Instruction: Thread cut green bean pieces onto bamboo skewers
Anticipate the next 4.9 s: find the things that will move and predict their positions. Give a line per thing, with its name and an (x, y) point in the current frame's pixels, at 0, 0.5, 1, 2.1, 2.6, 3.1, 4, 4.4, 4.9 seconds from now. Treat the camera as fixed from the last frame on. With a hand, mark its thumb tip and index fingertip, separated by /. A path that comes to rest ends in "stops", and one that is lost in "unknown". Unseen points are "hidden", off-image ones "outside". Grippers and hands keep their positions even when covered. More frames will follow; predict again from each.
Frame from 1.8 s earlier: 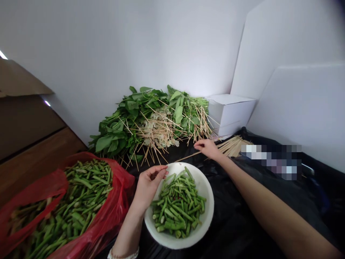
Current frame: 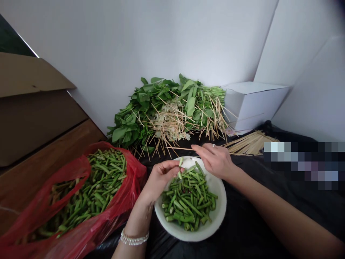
bamboo skewer: (201, 150) (203, 156) (202, 157) (208, 152) (208, 151) (209, 151) (205, 157) stops
cut green bean piece: (181, 163) (163, 155) (165, 156) (184, 148) (185, 147) (186, 146) (181, 154) stops
cut green bean piece: hidden hidden hidden hidden (181, 174) (174, 156) (167, 150) stops
left hand: (181, 169)/(183, 165) (164, 158)/(163, 154) (166, 160)/(164, 156) (190, 218)/(198, 195) (183, 177)/(186, 175) (176, 164)/(178, 159) (167, 158)/(166, 153) (165, 157)/(165, 154) (169, 159)/(167, 157)
right hand: (202, 153)/(192, 148) (201, 158)/(188, 154) (200, 159)/(188, 155) (202, 152)/(193, 148) (201, 152)/(193, 147) (203, 151)/(194, 146) (200, 158)/(189, 153) (200, 158)/(189, 153) (198, 160)/(189, 156)

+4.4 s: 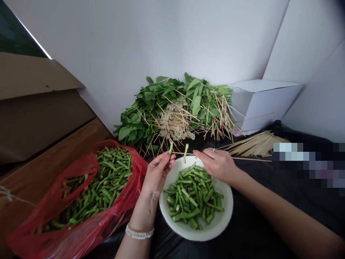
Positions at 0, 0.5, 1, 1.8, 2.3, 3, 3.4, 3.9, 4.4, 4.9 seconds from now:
cut green bean piece: (185, 153) (185, 155) (183, 158) (189, 149) (190, 147) (186, 154) (186, 155) (185, 156) (188, 151) (189, 149)
cut green bean piece: (171, 149) (173, 150) (181, 156) (186, 149) (186, 147) (183, 153) (183, 154) (182, 155) (185, 151) (187, 148)
cut green bean piece: hidden hidden hidden hidden (187, 173) (169, 154) (171, 152) (175, 154) (182, 151) (183, 149)
left hand: (170, 156)/(170, 152) (174, 157)/(171, 155) (181, 162)/(179, 159) (186, 182)/(190, 183) (188, 174)/(191, 174) (170, 156)/(170, 154) (171, 157)/(170, 153) (176, 159)/(175, 157) (186, 175)/(188, 171) (188, 177)/(192, 176)
right hand: (205, 157)/(194, 152) (203, 159)/(194, 155) (200, 163)/(192, 158) (205, 153)/(197, 149) (206, 152)/(198, 149) (204, 158)/(194, 154) (204, 159)/(194, 155) (203, 161)/(194, 156) (205, 156)/(195, 152) (206, 154)/(197, 149)

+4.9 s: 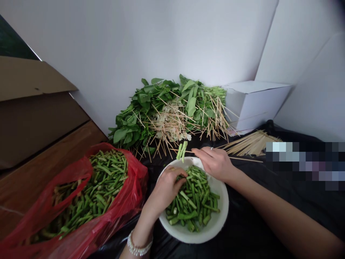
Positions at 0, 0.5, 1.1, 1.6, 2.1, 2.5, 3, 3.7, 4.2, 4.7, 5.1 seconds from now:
cut green bean piece: (185, 150) (182, 155) (181, 157) (181, 157) (181, 158) (181, 160) (185, 150) (189, 145) (187, 148) (181, 157) (181, 157)
cut green bean piece: (182, 150) (179, 155) (178, 156) (179, 157) (179, 157) (179, 160) (183, 149) (185, 145) (184, 147) (179, 157) (179, 156)
cut green bean piece: (179, 151) (177, 155) (176, 158) (176, 158) (176, 159) (176, 161) (180, 150) (183, 145) (182, 147) (176, 158) (176, 158)
cut green bean piece: (184, 175) (166, 156) (165, 156) (167, 154) (169, 154) (173, 157) (178, 149) (180, 144) (179, 145) (173, 156) (173, 155)
cut green bean piece: hidden hidden hidden hidden hidden hidden hidden (182, 165) (163, 156) (165, 156) (166, 153)
left hand: (184, 179)/(188, 178) (166, 159)/(166, 155) (166, 159)/(165, 154) (168, 159)/(165, 156) (170, 160)/(167, 158) (174, 163)/(172, 161) (192, 201)/(195, 195) (180, 167)/(181, 168) (163, 158)/(163, 157) stops
right hand: (202, 155)/(193, 150) (201, 158)/(190, 154) (199, 160)/(190, 156) (200, 161)/(190, 157) (200, 162)/(189, 158) (198, 163)/(189, 161) (201, 154)/(194, 151) (206, 151)/(196, 146) (203, 154)/(194, 150) (199, 160)/(190, 157) (199, 160)/(190, 156)

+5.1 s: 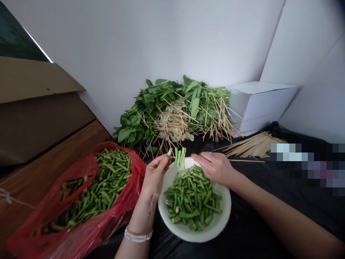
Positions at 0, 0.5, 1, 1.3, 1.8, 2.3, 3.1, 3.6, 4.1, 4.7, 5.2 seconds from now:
bamboo skewer: (208, 158) (208, 159) (209, 159) (202, 154) (204, 143) (204, 144) (208, 154) (208, 158) (209, 158) (209, 159) (192, 144)
cut green bean piece: (184, 157) (184, 157) (184, 158) (176, 155) (185, 139) (183, 136) (188, 150) (184, 156) (184, 157) (184, 158) (164, 151)
cut green bean piece: (182, 156) (182, 156) (181, 157) (174, 154) (182, 138) (181, 134) (186, 150) (182, 155) (182, 156) (182, 157) (162, 150)
cut green bean piece: (179, 158) (179, 158) (178, 159) (171, 156) (179, 138) (178, 134) (183, 150) (179, 157) (179, 157) (179, 158) (159, 151)
cut green bean piece: (176, 155) (176, 156) (176, 156) (168, 153) (177, 136) (175, 132) (180, 149) (176, 155) (176, 155) (176, 156) (156, 151)
cut green bean piece: (169, 153) (171, 153) (173, 155) (165, 153) (174, 135) (172, 131) (177, 148) (174, 155) (174, 155) (174, 156) (153, 152)
cut green bean piece: hidden hidden hidden hidden hidden hidden (169, 150) (169, 151) (171, 152) (172, 154) (150, 152)
left hand: (168, 157)/(168, 155) (171, 158)/(169, 156) (176, 161)/(174, 158) (171, 160)/(170, 158) (187, 175)/(189, 173) (192, 195)/(199, 192) (172, 159)/(171, 153) (170, 158)/(171, 154) (171, 158)/(169, 154) (174, 159)/(173, 158) (163, 155)/(161, 153)
right hand: (202, 161)/(192, 157) (202, 161)/(192, 157) (202, 162)/(192, 158) (203, 158)/(193, 152) (208, 148)/(201, 143) (208, 149)/(201, 142) (205, 156)/(195, 150) (203, 160)/(192, 155) (203, 161)/(191, 155) (202, 162)/(191, 156) (212, 143)/(206, 139)

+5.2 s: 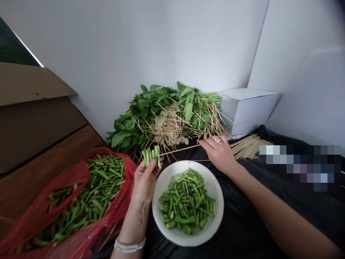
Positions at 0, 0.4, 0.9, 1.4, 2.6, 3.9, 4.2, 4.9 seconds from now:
bamboo skewer: (186, 148) (199, 127) (214, 122) (215, 122) hidden hidden hidden hidden
bamboo skewer: hidden hidden hidden hidden (223, 151) (203, 152) (206, 154) (205, 161)
cut green bean piece: (158, 156) (179, 104) hidden hidden hidden hidden hidden hidden
cut green bean piece: (156, 155) (176, 103) hidden hidden hidden hidden hidden hidden
cut green bean piece: (154, 155) (173, 102) hidden hidden hidden hidden hidden hidden
cut green bean piece: (150, 155) (171, 101) hidden hidden hidden hidden hidden hidden
cut green bean piece: (148, 157) (168, 100) hidden hidden hidden hidden hidden hidden
cut green bean piece: (144, 157) (165, 99) hidden hidden hidden hidden hidden hidden
cut green bean piece: hidden hidden hidden hidden hidden (182, 179) (171, 165) (165, 162)
left hand: (157, 159)/(156, 158) (165, 166)/(163, 153) (170, 166)/(172, 161) (171, 167)/(173, 162) (173, 168)/(174, 163) (180, 183)/(187, 181) (172, 168)/(173, 163) (166, 164)/(165, 159)
right hand: (205, 146)/(199, 142) (215, 136)/(213, 140) (215, 140)/(213, 137) (216, 139)/(214, 136) (223, 148)/(221, 149) (200, 153)/(196, 154) (199, 155)/(192, 152) (196, 163)/(187, 159)

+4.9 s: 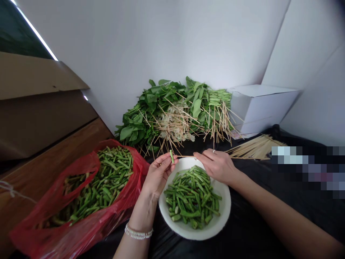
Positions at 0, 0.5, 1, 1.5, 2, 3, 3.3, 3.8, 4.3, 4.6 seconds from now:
bamboo skewer: (213, 158) (212, 159) (210, 159) (213, 155) (214, 154) (211, 159) (212, 159) (211, 161) (207, 164) (214, 155)
cut green bean piece: (172, 156) (173, 157) (176, 157) (193, 150) (194, 150) (188, 158) (188, 158) (188, 159) (186, 164) (194, 151)
cut green bean piece: hidden hidden hidden hidden (187, 175) (171, 158) (172, 157) (174, 158) (183, 164) (191, 151)
left hand: (173, 158)/(172, 154) (175, 159)/(174, 156) (176, 160)/(168, 148) (190, 184)/(190, 180) (187, 177)/(191, 178) (171, 157)/(170, 153) (173, 158)/(171, 153) (175, 159)/(169, 151) (185, 167)/(178, 154) (188, 196)/(191, 192)
right hand: (203, 159)/(194, 155) (203, 160)/(194, 156) (202, 162)/(193, 158) (205, 154)/(198, 151) (206, 153)/(198, 149) (202, 161)/(193, 157) (201, 161)/(193, 157) (202, 162)/(193, 159) (198, 166)/(191, 163) (205, 155)/(197, 151)

